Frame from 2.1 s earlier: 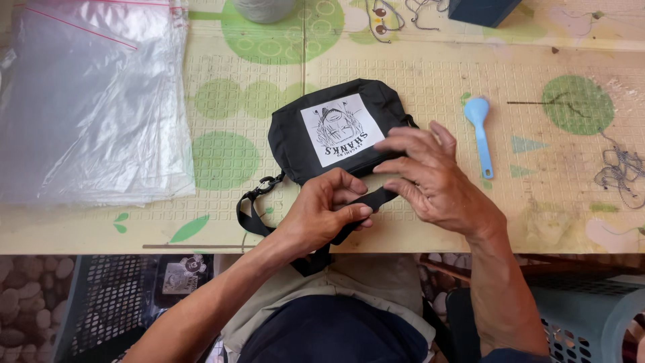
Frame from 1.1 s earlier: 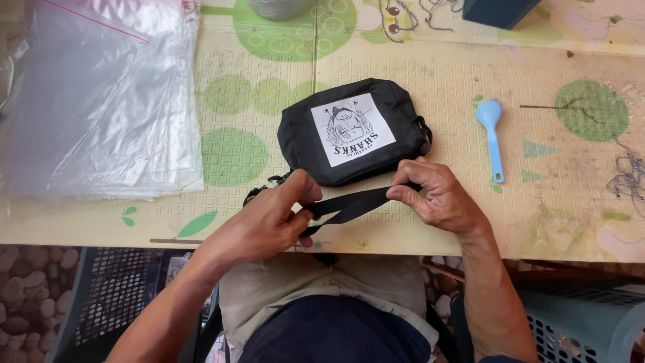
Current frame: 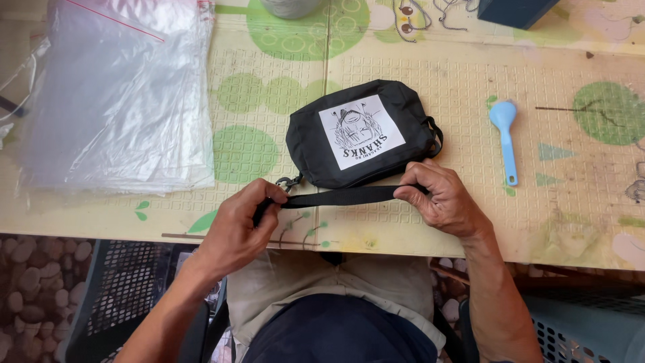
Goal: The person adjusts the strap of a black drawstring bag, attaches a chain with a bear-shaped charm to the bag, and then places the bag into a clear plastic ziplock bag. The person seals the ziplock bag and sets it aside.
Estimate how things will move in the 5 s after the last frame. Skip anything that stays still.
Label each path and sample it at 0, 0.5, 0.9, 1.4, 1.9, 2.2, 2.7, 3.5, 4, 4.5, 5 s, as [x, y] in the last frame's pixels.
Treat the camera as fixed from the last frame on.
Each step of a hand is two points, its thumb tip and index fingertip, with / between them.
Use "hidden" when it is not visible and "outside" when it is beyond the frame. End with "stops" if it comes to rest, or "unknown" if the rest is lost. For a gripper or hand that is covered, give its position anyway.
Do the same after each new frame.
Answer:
black bag with white SHANKS patch and strap: [360, 134] [357, 137] [354, 136] [343, 132] [342, 136] [340, 136] [335, 136] stops
left hand: [273, 209]/[281, 204] [274, 209]/[285, 203] [265, 173]/[278, 164] [261, 176]/[277, 172] [270, 178]/[289, 175] [281, 184]/[303, 182] [292, 174]/[288, 157] [271, 159]/[277, 151] [283, 200]/[285, 177] [274, 174]/[275, 170] [270, 174]/[282, 180]
right hand: [396, 189]/[401, 193] [402, 197]/[407, 200] [423, 181]/[423, 187] [429, 162]/[428, 176] [373, 201]/[363, 174] [309, 179]/[301, 170] [315, 176]/[309, 175] [336, 178]/[330, 179] [362, 170]/[356, 170] [355, 226]/[349, 211] [330, 200]/[325, 208]

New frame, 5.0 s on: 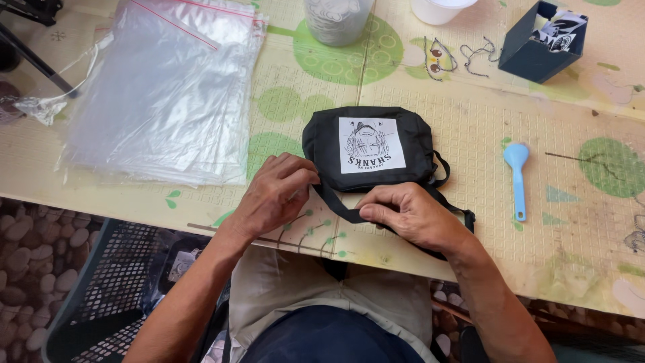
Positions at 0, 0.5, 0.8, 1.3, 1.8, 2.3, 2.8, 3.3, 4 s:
left hand: [306, 178]/[317, 185] [300, 182]/[307, 188] [302, 184]/[311, 189] [291, 178]/[301, 183] [305, 195]/[312, 183] [317, 193]/[305, 183] [300, 184]/[285, 174] [308, 191]/[301, 186] [289, 185]/[277, 177]
right hand: [360, 209]/[353, 216] [376, 195]/[389, 207] [369, 222]/[379, 229] [359, 228]/[363, 229] [330, 208]/[331, 202] [326, 225]/[334, 226] [329, 225]/[339, 226] [325, 219]/[331, 217] [323, 238]/[337, 213]

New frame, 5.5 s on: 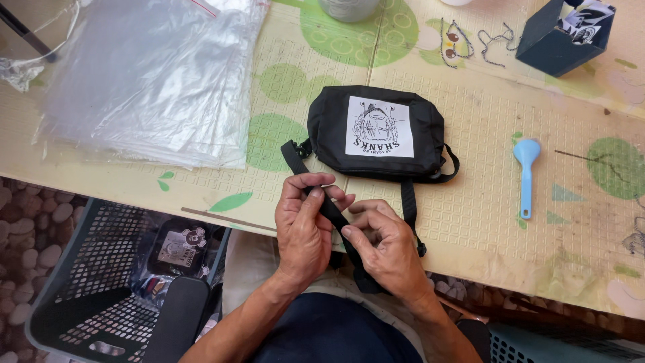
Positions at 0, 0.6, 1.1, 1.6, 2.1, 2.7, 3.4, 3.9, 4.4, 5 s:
black bag with white SHANKS patch and strap: [376, 132] [378, 133] [378, 133] [378, 134] [377, 134] [373, 130] [364, 129] [357, 128] [358, 131] [361, 133]
left hand: [318, 188]/[318, 180] [319, 182]/[318, 173] [310, 176]/[309, 172] [303, 174]/[303, 170] [300, 170]/[299, 168] [283, 153]/[281, 132] [274, 147]/[267, 128] [264, 144]/[251, 132] [322, 223]/[289, 177] [342, 227]/[348, 215]
right hand: [345, 226]/[346, 229] [337, 230]/[348, 230] [348, 224]/[350, 223] [338, 245]/[342, 241] [339, 246]/[341, 234] [346, 250]/[346, 255] [358, 250]/[359, 270] [363, 249]/[372, 234] [359, 244]/[372, 238] [367, 263]/[381, 243]

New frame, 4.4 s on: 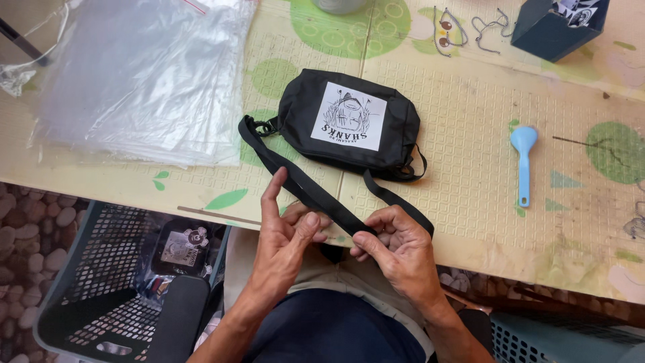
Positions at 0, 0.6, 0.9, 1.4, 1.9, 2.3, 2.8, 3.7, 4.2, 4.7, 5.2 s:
left hand: [314, 216]/[282, 171] [335, 219]/[341, 207] [323, 204]/[325, 192] [329, 207]/[331, 195] [322, 200]/[323, 187] [310, 196]/[309, 183] [325, 204]/[327, 193] [325, 200]/[328, 190] [314, 195]/[315, 184] [301, 208]/[300, 197] [292, 202]/[290, 188]
right hand: [354, 236]/[366, 229] [362, 254]/[376, 234] [372, 241]/[376, 230] [350, 235]/[357, 228] [370, 221]/[354, 222] [360, 246]/[362, 223] [375, 229]/[379, 235] [379, 213]/[381, 215] [363, 226]/[363, 224] [395, 212]/[403, 203] [364, 184]/[367, 174]

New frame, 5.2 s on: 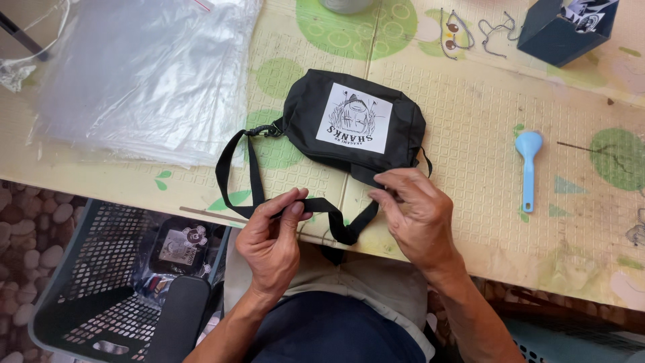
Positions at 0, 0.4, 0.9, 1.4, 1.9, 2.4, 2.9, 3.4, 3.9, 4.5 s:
black bag with white SHANKS patch and strap: [353, 122] [351, 116] [368, 111] [369, 108] [370, 109] [373, 109] [377, 111] stops
left hand: [298, 205]/[296, 191] [298, 204]/[294, 190] [319, 187]/[316, 172] [315, 183]/[311, 170] [334, 167]/[331, 153] [341, 171]/[339, 158] [355, 166]/[354, 155] [360, 161]/[360, 147] [367, 170]/[370, 161] [369, 171]/[367, 164]
right hand: [370, 187]/[374, 178] [359, 168]/[373, 171] [379, 148]/[391, 137] [385, 159]/[389, 162] [398, 145]/[398, 155] [392, 144]/[399, 137] [400, 132]/[392, 127] [379, 166]/[372, 155] [375, 158]/[371, 156] [374, 154]/[364, 154]

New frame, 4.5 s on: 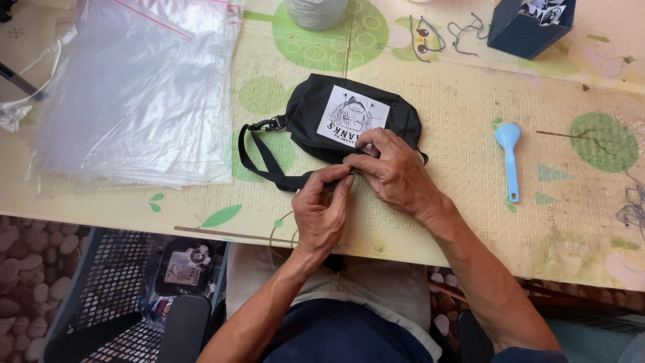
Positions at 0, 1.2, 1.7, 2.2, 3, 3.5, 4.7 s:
left hand: [349, 177]/[346, 170] [350, 152]/[348, 140] [373, 163]/[372, 162] [389, 159]/[381, 167] [394, 168]/[394, 168] [395, 173]/[405, 163] [362, 95]/[350, 130]
right hand: [354, 160]/[344, 161] [402, 138]/[402, 152] [402, 143]/[400, 153] [409, 150]/[404, 160] [406, 142]/[396, 126] [431, 133]/[434, 123] [313, 142]/[309, 139]

